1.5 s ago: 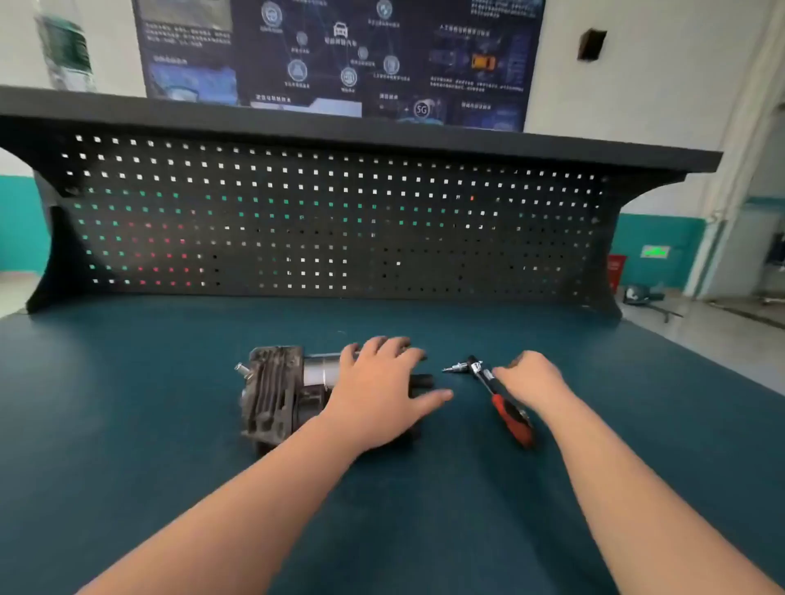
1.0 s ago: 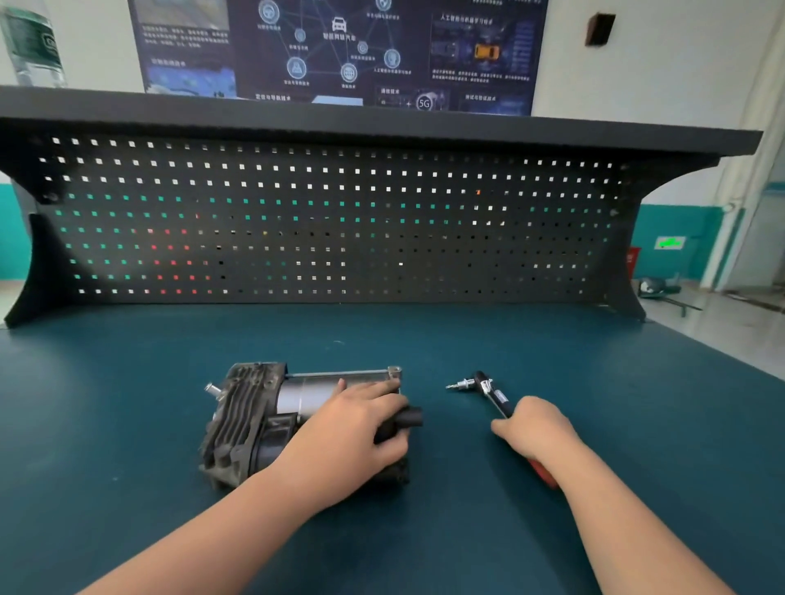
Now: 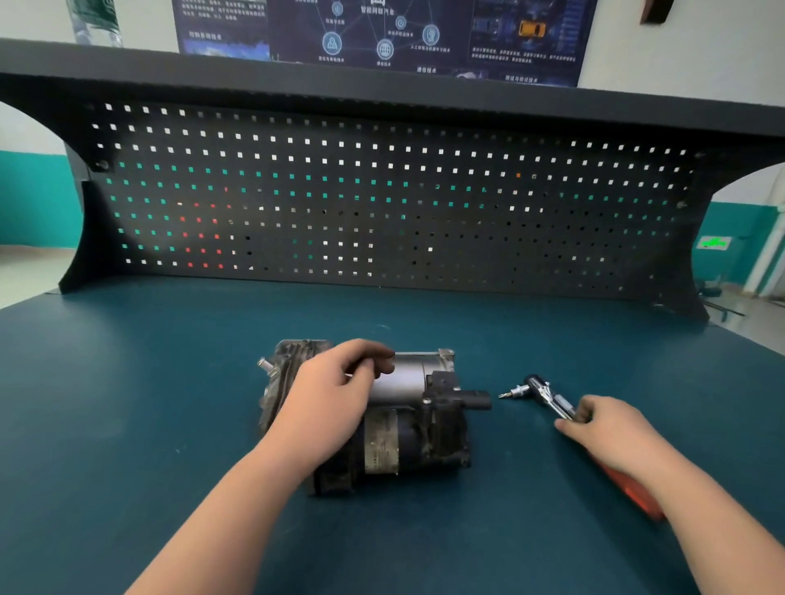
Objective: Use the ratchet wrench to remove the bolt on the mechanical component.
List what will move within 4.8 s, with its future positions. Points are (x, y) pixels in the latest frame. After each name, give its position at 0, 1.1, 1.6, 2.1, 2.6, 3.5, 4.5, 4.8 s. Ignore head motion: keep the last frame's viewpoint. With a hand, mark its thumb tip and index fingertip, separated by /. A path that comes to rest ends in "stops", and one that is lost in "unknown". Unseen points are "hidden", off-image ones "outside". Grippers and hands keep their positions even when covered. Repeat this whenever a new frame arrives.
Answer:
ratchet wrench with red handle: (586, 439) (535, 384) (450, 267) (560, 332) (553, 322) (538, 347) (494, 337) (520, 326)
left hand: (367, 358)/(398, 356) (474, 395)/(479, 363) (340, 302)/(357, 330) (439, 355)/(446, 315) (416, 307)/(431, 323) (404, 375)/(428, 370) (441, 370)/(460, 358) (435, 364)/(449, 362)
right hand: (555, 420)/(578, 427) (528, 394)/(534, 388) (550, 282)/(481, 331) (515, 327)/(504, 332) (503, 312)/(493, 317) (500, 320)/(506, 342) (475, 322)/(480, 328) (484, 308)/(497, 326)

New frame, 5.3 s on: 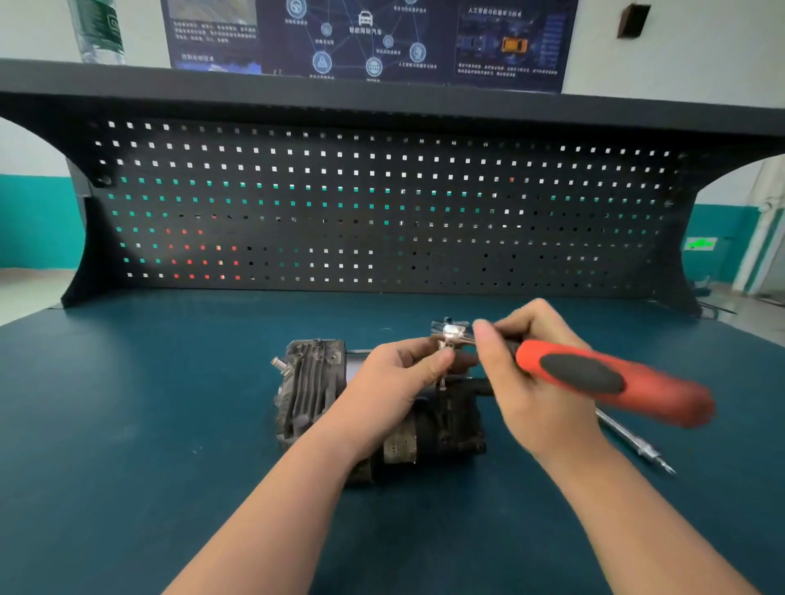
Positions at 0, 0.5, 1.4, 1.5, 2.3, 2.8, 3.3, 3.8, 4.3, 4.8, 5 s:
ratchet wrench with red handle: (527, 356) (556, 323) (556, 325) (532, 327) (535, 329) (480, 390) (535, 322) (566, 326) (498, 362) (529, 325) (541, 325)
left hand: (453, 353)/(471, 350) (457, 348)/(465, 359) (460, 350)/(468, 346) (460, 348)/(469, 344) (462, 351)/(468, 351) (449, 364)/(468, 380) (461, 349)/(471, 356) (465, 351)/(470, 346) (448, 348)/(452, 378) (459, 346)/(467, 348) (465, 340)/(483, 349)
right hand: (476, 324)/(488, 349) (535, 291)/(509, 316) (515, 294)/(512, 319) (508, 299)/(519, 321) (517, 297)/(527, 326) (448, 333)/(487, 372) (510, 297)/(527, 323) (527, 286)/(541, 324) (460, 308)/(485, 361) (506, 298)/(515, 321) (499, 280)/(514, 335)

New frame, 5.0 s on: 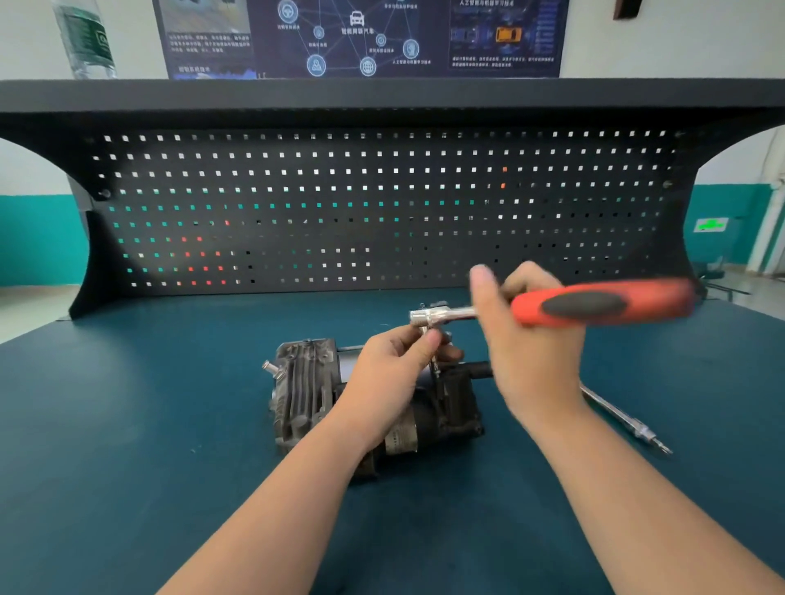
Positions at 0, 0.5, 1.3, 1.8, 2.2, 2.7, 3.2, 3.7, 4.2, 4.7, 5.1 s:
ratchet wrench with red handle: (521, 308) (520, 314) (523, 315) (533, 322) (530, 302) (521, 317) (497, 339) (509, 319) (524, 315) (537, 303) (529, 301)
left hand: (450, 328)/(468, 336) (447, 338)/(460, 341) (442, 331)/(457, 336) (445, 335)/(455, 340) (442, 338)/(453, 335) (444, 331)/(453, 336) (446, 339)/(458, 356) (443, 336)/(462, 341) (437, 326)/(452, 336) stops
right hand: (475, 264)/(492, 319) (502, 284)/(506, 306) (496, 289)/(499, 310) (474, 285)/(493, 328) (483, 275)/(509, 312) (497, 292)/(514, 315) (439, 304)/(479, 341) (461, 270)/(484, 327) (493, 293)/(500, 310) (487, 271)/(504, 314) (480, 264)/(501, 314)

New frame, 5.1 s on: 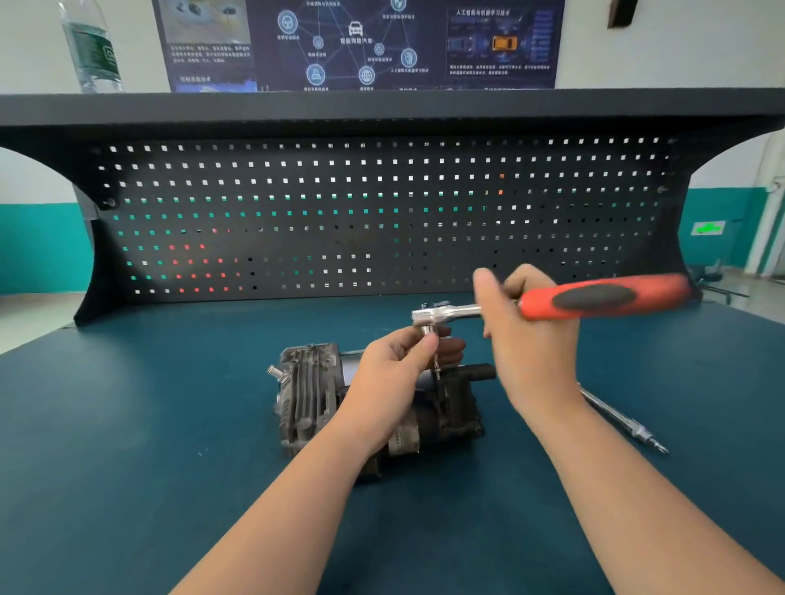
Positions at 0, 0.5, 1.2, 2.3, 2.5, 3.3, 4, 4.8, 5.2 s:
ratchet wrench with red handle: (525, 305) (512, 326) (511, 319) (463, 370) (538, 301) (515, 311) (517, 308) (517, 302) (446, 371)
left hand: (436, 335)/(453, 337) (437, 332)/(448, 335) (437, 334)/(447, 334) (435, 330)/(458, 359) (441, 342)/(451, 337) (444, 338)/(444, 335) (444, 336)/(442, 332) (448, 335)/(460, 333) (438, 343)/(439, 365)
right hand: (478, 270)/(499, 318) (490, 303)/(496, 319) (491, 295)/(496, 313) (418, 315)/(438, 341) (496, 267)/(499, 306) (495, 284)/(506, 308) (497, 279)/(511, 301) (493, 272)/(500, 296) (403, 309)/(438, 346)

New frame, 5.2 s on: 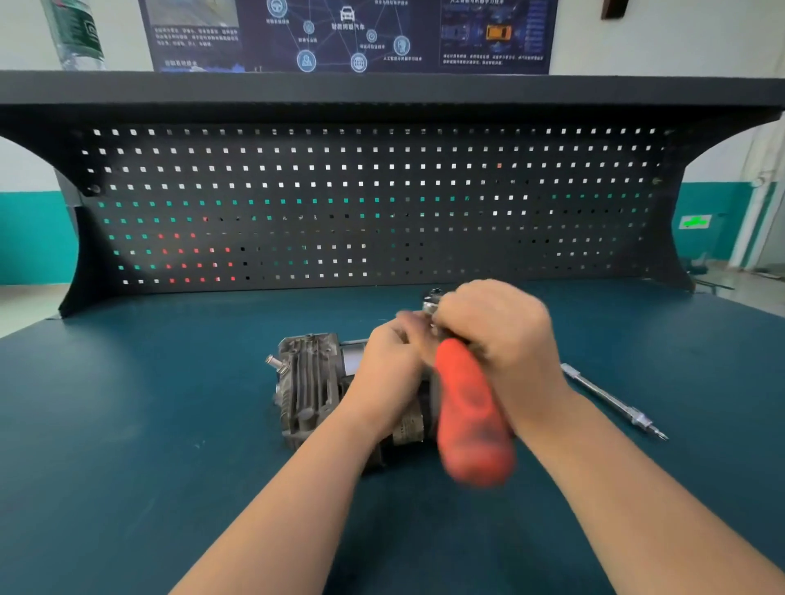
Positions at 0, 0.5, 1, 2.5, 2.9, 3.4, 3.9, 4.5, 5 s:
ratchet wrench with red handle: (454, 358) (536, 289) (536, 281) (552, 313) (653, 300) (659, 325) (664, 345) (561, 327) (520, 344)
black and silver compressor unit: (375, 397) (375, 397) (375, 397) (375, 397) (375, 397) (375, 397) (375, 397) (350, 402) (345, 405)
small metal bolt: (443, 364) (443, 364) (443, 364) (439, 348) (464, 348) (491, 347) (515, 347) hidden hidden
left hand: (442, 331)/(445, 353) (441, 320)/(452, 322) (438, 322)/(456, 319) (446, 339)/(452, 334) (516, 296)/(515, 309) unknown
right hand: (412, 295)/(447, 333) (503, 262)/(507, 284) (501, 252)/(503, 271) (504, 266)/(500, 305) (648, 260)/(633, 273) unknown

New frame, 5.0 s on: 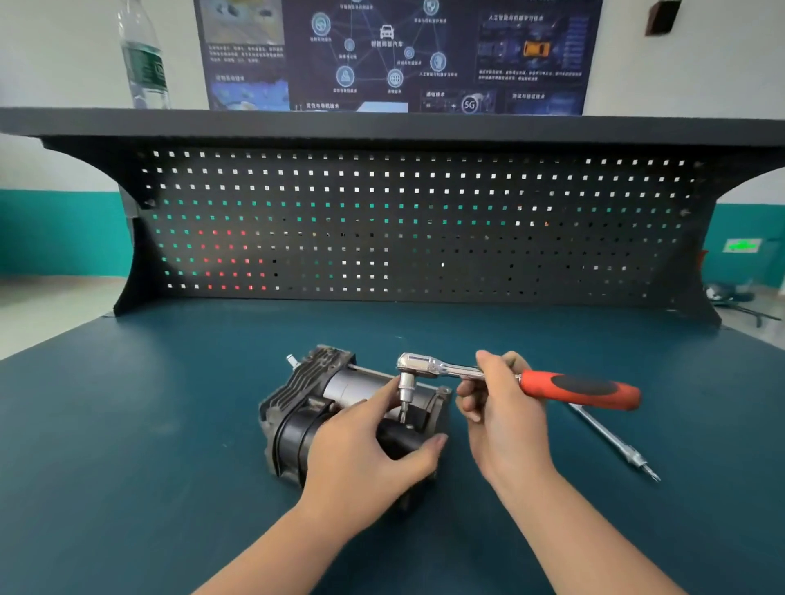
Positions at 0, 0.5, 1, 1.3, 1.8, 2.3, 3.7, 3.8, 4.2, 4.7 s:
ratchet wrench with red handle: (515, 380) (528, 379) (538, 379) (538, 376) (538, 385) (537, 388) (509, 366) (511, 365) (520, 420) (538, 359)
left hand: (442, 445)/(418, 379) (450, 442)/(422, 382) (458, 431)/(438, 402) (438, 383)/(436, 390) (434, 387)/(442, 385) (439, 385)/(440, 385) (451, 379)/(458, 392) (451, 375)/(461, 389) (447, 394)/(455, 396) (443, 388)/(458, 390)
right hand: (474, 355)/(493, 377) (491, 356)/(504, 384) (497, 353)/(507, 381) (496, 348)/(511, 379) (498, 357)/(507, 386) (499, 362)/(507, 391) (487, 347)/(500, 367) (486, 348)/(498, 366) (456, 382)/(475, 407) (493, 324)/(500, 368)

